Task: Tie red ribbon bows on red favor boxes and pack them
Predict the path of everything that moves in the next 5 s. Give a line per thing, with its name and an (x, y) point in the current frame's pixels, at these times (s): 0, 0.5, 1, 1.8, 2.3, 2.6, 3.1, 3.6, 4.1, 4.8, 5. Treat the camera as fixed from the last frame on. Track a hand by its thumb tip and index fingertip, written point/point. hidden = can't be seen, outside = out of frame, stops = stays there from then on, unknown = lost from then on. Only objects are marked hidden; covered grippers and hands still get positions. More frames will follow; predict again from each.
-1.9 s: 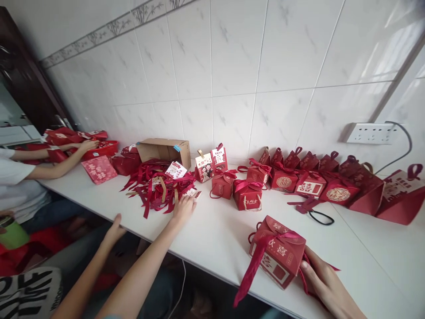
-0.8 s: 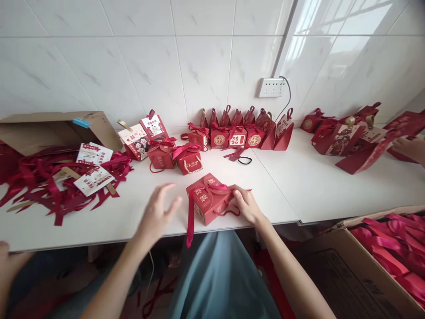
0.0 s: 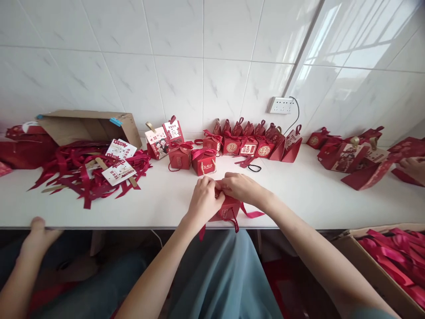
red favor box with ribbon: (223, 203) (225, 202) (222, 204) (226, 206) (223, 206) (222, 209) (224, 209) (226, 222) (223, 220) (223, 213) (223, 213)
left hand: (220, 192)/(220, 192) (220, 190)/(221, 193) (215, 188)/(216, 191) (215, 189)/(218, 190) (215, 187)/(215, 188) (213, 188)/(214, 189) (220, 196)/(218, 198) (193, 174)/(193, 180) (186, 163)/(183, 163) (182, 196)/(179, 202) (207, 194)/(201, 203)
right hand: (224, 188)/(224, 194) (231, 191)/(230, 193) (227, 189)/(228, 193) (228, 194)/(227, 194) (224, 194)/(227, 194) (225, 190)/(226, 192) (233, 198)/(238, 198) (252, 181)/(257, 189) (259, 162)/(259, 159) (255, 196)/(260, 196) (239, 192)/(242, 200)

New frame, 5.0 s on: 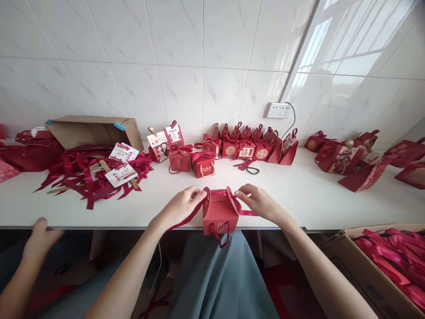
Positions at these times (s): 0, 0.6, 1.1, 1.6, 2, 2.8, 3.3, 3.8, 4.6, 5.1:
left hand: (204, 193)/(199, 202) (204, 196)/(200, 208) (197, 197)/(196, 191) (196, 191)/(185, 200) (176, 192)/(164, 202) (200, 155)/(211, 149) (221, 151)/(220, 146) (230, 145)/(224, 153) (231, 145)/(225, 156) (232, 160)/(228, 165)
right hand: (236, 192)/(239, 200) (233, 202)/(237, 209) (235, 202)/(239, 208) (245, 202)/(255, 209) (266, 197)/(280, 205) (238, 165)/(235, 164) (234, 144)/(233, 155) (229, 139)/(231, 150) (225, 169)/(223, 176) (231, 169)/(226, 156)

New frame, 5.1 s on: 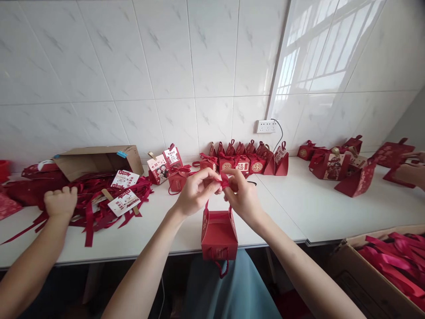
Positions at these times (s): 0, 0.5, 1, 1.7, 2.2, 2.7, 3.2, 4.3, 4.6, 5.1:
red favor box with ribbon: (219, 235) (219, 235) (220, 233) (229, 236) (228, 235) (227, 237) stops
left hand: (224, 182)/(221, 186) (202, 178)/(202, 179) (174, 208)/(171, 215) (175, 228)/(167, 222) (213, 225)/(207, 235) (208, 227)/(197, 236) (212, 226)/(201, 236) (212, 221)/(207, 226) (221, 214)/(220, 220) (223, 208)/(221, 209)
right hand: (226, 188)/(220, 176) (237, 174)/(242, 172) (276, 205)/(285, 204) (280, 230)/(286, 223) (240, 218)/(248, 231) (247, 227)/(251, 237) (233, 217)/(226, 222) (225, 216)/(225, 211) (225, 216)/(224, 208) (226, 218)/(227, 205)

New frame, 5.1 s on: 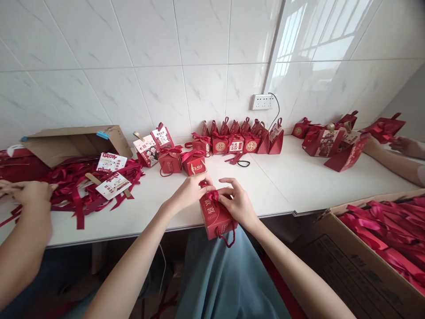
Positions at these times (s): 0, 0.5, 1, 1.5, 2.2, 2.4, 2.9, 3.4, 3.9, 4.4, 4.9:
left hand: (214, 187)/(212, 188) (214, 201)/(214, 199) (214, 198)/(215, 201) (212, 192)/(213, 205) (211, 190)/(213, 202) (207, 190)/(210, 199) (206, 202)/(208, 211) (206, 206)/(209, 212) (212, 200)/(208, 209) (200, 195)/(200, 216) (203, 198)/(200, 217)
right hand: (218, 196)/(218, 183) (217, 195)/(220, 186) (220, 193)/(218, 188) (222, 194)/(220, 196) (220, 198)/(214, 203) (224, 199)/(217, 203) (236, 202)/(226, 203) (239, 192)/(236, 203) (221, 195)/(225, 204) (226, 197)/(233, 206) (221, 198)/(227, 208)

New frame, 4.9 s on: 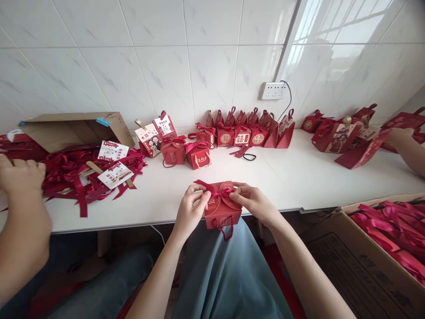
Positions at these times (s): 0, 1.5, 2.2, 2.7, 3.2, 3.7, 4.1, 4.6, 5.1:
left hand: (208, 191)/(204, 210) (208, 197)/(223, 194) (208, 197)/(223, 194) (203, 192)/(202, 191) (206, 193)/(203, 203) (205, 194)/(202, 203) (209, 196)/(203, 205) (206, 200)/(222, 196) (206, 198)/(225, 192)
right hand: (228, 192)/(233, 203) (234, 186)/(237, 198) (230, 161)/(230, 173) (232, 190)/(238, 192) (230, 185)/(240, 197) (232, 186)/(241, 197) (212, 178)/(213, 178) (205, 178)/(211, 184) (230, 205)/(233, 196)

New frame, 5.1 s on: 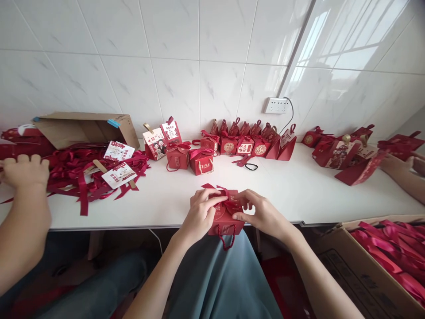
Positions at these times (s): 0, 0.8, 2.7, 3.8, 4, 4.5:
red favor box with ribbon: (225, 213) (224, 211) (226, 202) stops
left hand: (210, 204)/(228, 199) (207, 200)/(201, 213) (211, 186)/(210, 189) (225, 182)/(230, 178) (219, 186)/(216, 186) (213, 192)/(212, 197)
right hand: (233, 212)/(236, 203) (239, 197)/(247, 210) (250, 188)/(243, 194) (252, 173)/(257, 191) (231, 175)/(248, 191) (237, 183)/(244, 193)

